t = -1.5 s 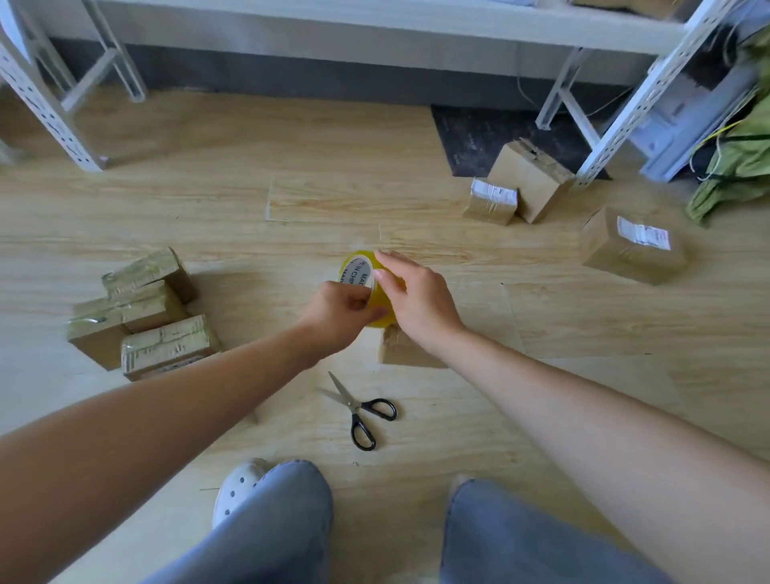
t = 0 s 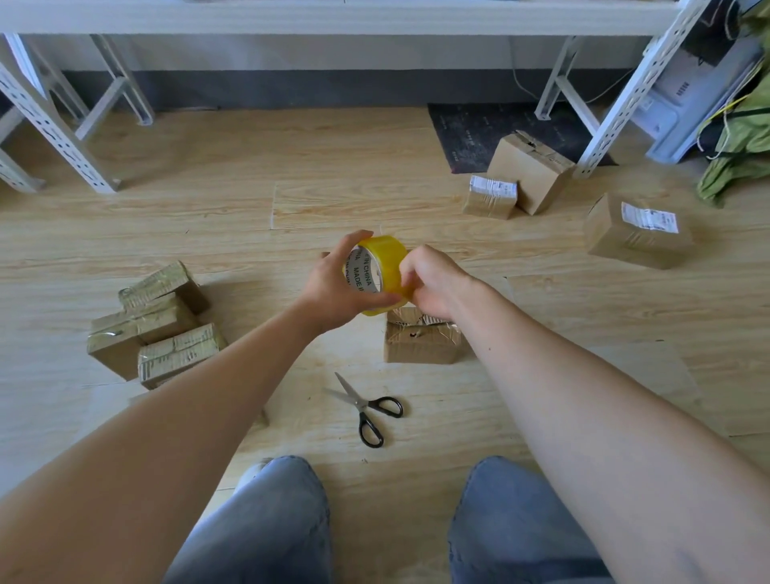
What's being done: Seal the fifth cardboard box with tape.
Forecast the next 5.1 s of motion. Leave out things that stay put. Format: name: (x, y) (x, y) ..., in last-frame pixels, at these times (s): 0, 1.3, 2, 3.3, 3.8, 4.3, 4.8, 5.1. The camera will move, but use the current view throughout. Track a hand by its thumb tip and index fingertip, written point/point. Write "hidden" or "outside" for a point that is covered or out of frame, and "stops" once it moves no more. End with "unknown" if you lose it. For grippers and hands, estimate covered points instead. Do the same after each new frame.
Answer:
yellow tape roll: (377, 272) (379, 285) (387, 302) (374, 332) stops
left hand: (399, 297)/(371, 229) (398, 310)/(372, 248) (389, 296)/(372, 285) (380, 346)/(365, 305) (377, 341)/(363, 302) (383, 347)/(361, 306) (384, 346)/(362, 305) (383, 342)/(359, 299)
right hand: (398, 285)/(401, 271) (404, 270)/(399, 271) (403, 290)/(391, 303) (380, 327)/(375, 333) (383, 334)/(371, 321) (389, 331)/(391, 323) (388, 330)/(383, 327) (394, 346)/(386, 319)

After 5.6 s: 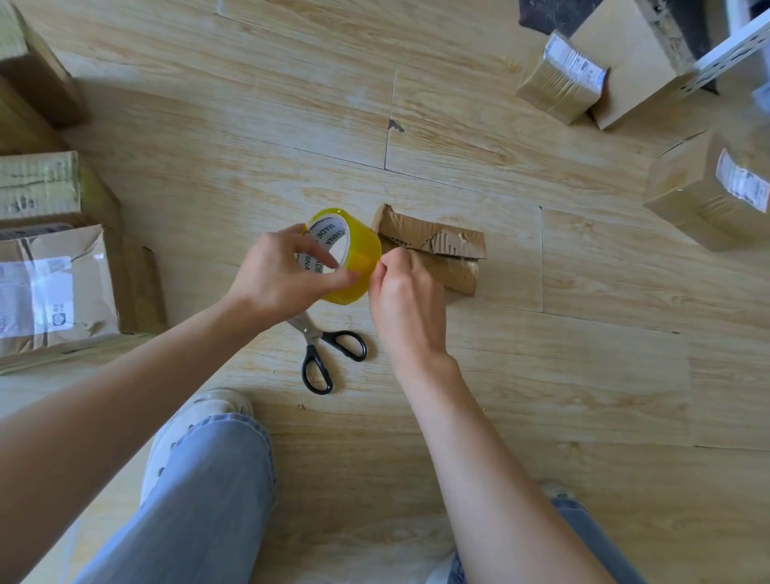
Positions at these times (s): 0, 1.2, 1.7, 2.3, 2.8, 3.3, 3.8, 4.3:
yellow tape roll: (342, 254) (340, 259) (329, 280) (319, 251) (307, 222) (305, 229) (305, 241) (310, 248)
left hand: (356, 273)/(337, 264) (350, 255)/(332, 261) (343, 284)/(317, 289) (364, 230)/(295, 241) (363, 215)/(309, 214) (367, 226)/(309, 222) (356, 235)/(307, 233) (361, 241)/(316, 233)
right hand: (392, 273)/(388, 275) (376, 238)/(389, 247) (420, 232)/(425, 228) (526, 242)/(532, 242) (525, 258)/(532, 258) (509, 268)/(515, 269) (498, 277)/(495, 279) (482, 278)/(479, 276)

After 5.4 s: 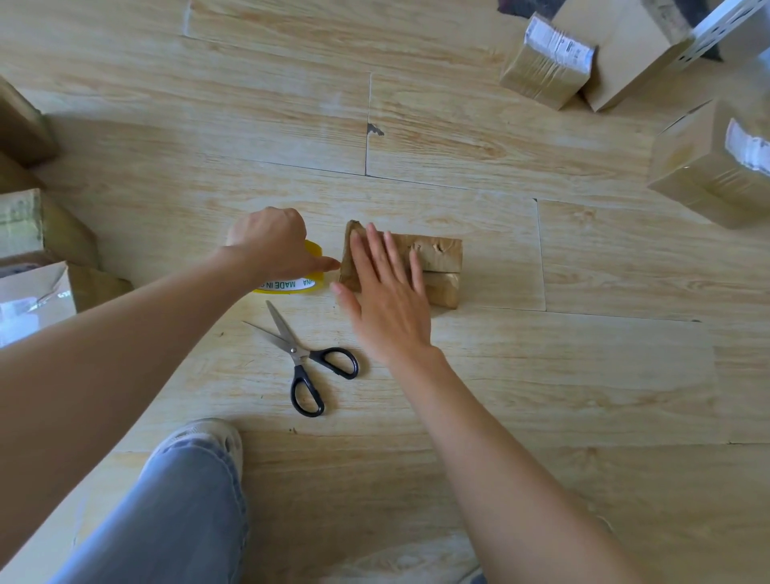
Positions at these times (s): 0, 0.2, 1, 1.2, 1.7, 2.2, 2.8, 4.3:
yellow tape roll: (289, 269) (288, 269) (262, 267) (255, 271) (253, 281) (252, 288) (255, 291) (259, 294)
small worn cardboard box: (402, 265) (402, 265) (397, 269) (395, 270) (377, 274) stops
black-handled scissors: (300, 353) (300, 353) (300, 353) (300, 353) (300, 353) (308, 362) (327, 383) (315, 318)
left hand: (341, 256)/(292, 245) (342, 256)/(288, 249) (288, 274)/(297, 239) (286, 277)/(306, 258) (286, 273)/(300, 264) (286, 276)/(301, 271) (292, 278)/(305, 271) (296, 280)/(308, 271)
right hand: (338, 278)/(360, 228) (360, 281)/(390, 232) (359, 303)/(393, 236) (358, 306)/(392, 239) (327, 349)/(327, 329) (310, 379)/(326, 357) (291, 401)/(322, 411) (293, 316)/(314, 348)

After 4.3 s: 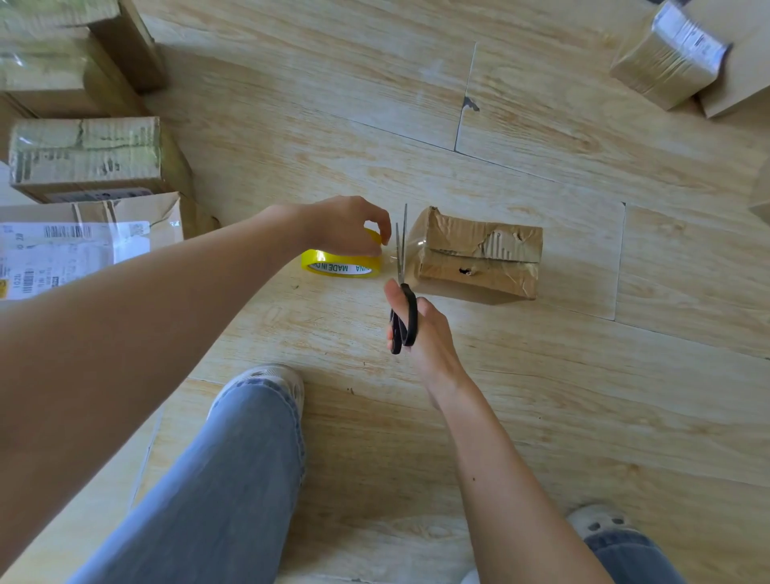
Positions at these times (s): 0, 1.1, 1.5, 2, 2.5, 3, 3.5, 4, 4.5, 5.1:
yellow tape roll: (342, 254) (316, 237) (334, 239) (327, 236) (330, 238) (356, 245) (361, 262) (334, 256) (346, 256) (352, 252)
small worn cardboard box: (475, 255) (475, 255) (468, 244) (467, 243) (464, 236) (450, 239) stops
black-handled scissors: (402, 287) (417, 295) (387, 317) (373, 312) stops
left hand: (379, 247)/(392, 239) (398, 211)/(353, 218) (435, 229)/(378, 206) (365, 179)/(356, 203) (341, 216)/(366, 212) (373, 236)/(396, 209) (403, 253)/(353, 266) (388, 246)/(330, 259) (394, 237)/(338, 254) (393, 234)/(341, 248)
right hand: (384, 281)/(392, 316) (389, 304)/(422, 323) (373, 340)/(411, 323) (390, 308)/(404, 284) (409, 231)/(427, 189) (405, 220)/(399, 222) (462, 227)/(451, 231) (548, 234)/(543, 236) (545, 243)/(536, 250) (541, 243)/(586, 231)

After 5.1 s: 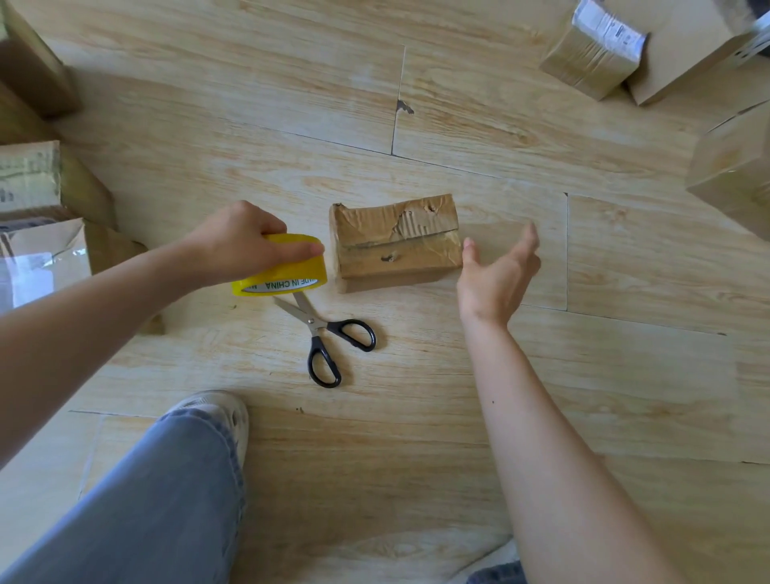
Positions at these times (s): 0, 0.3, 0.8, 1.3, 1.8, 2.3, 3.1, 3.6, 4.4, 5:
yellow tape roll: (279, 266) (277, 269) (279, 272) (279, 275) (269, 269) (263, 269) (245, 275) (246, 274) (247, 275) (226, 264)
black-handled scissors: (318, 326) (318, 326) (318, 326) (318, 326) (318, 326) (318, 326) (317, 325) (326, 367) (300, 312) (313, 313)
left hand: (319, 243)/(269, 263) (321, 244)/(271, 265) (354, 250)/(274, 265) (355, 255)/(273, 263) (322, 243)/(282, 234) (293, 246)/(307, 235) (284, 254)/(290, 247) (282, 255)/(290, 249) (287, 256)/(291, 249) (298, 213)/(272, 236)
right hand: (477, 239)/(521, 224) (380, 289)/(391, 249) (395, 287)/(418, 248) (395, 276)/(424, 242) (392, 289)/(418, 226) (411, 297)/(431, 226) (324, 361)/(344, 326) (295, 389)/(327, 392) (267, 321)/(305, 352) (280, 323)/(329, 348)

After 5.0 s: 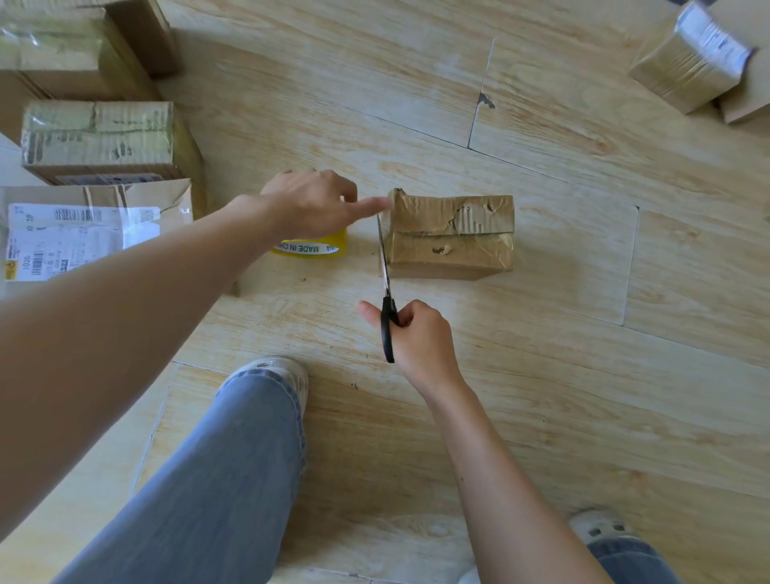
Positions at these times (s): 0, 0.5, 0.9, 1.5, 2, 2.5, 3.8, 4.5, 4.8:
yellow tape roll: (309, 237) (305, 230) (311, 232) (309, 228) (341, 202) (360, 229) (316, 215) (324, 215) (329, 218)
black-handled scissors: (387, 295) (377, 314) (373, 306) stops
left hand: (386, 197)/(352, 215) (391, 202)/(334, 208) (398, 245)/(349, 213) (372, 243)/(345, 203) (368, 211)/(388, 156) (386, 197)/(324, 219) (372, 200)/(323, 204) (388, 197)/(318, 206) (392, 199)/(322, 210)
right hand: (358, 300)/(396, 331) (373, 334)/(406, 319) (453, 296)/(467, 286) (516, 239)/(536, 233) (395, 186)/(389, 194) (521, 189)/(517, 199) (519, 222)/(512, 229) (518, 206)/(521, 230) (506, 214)/(491, 234)

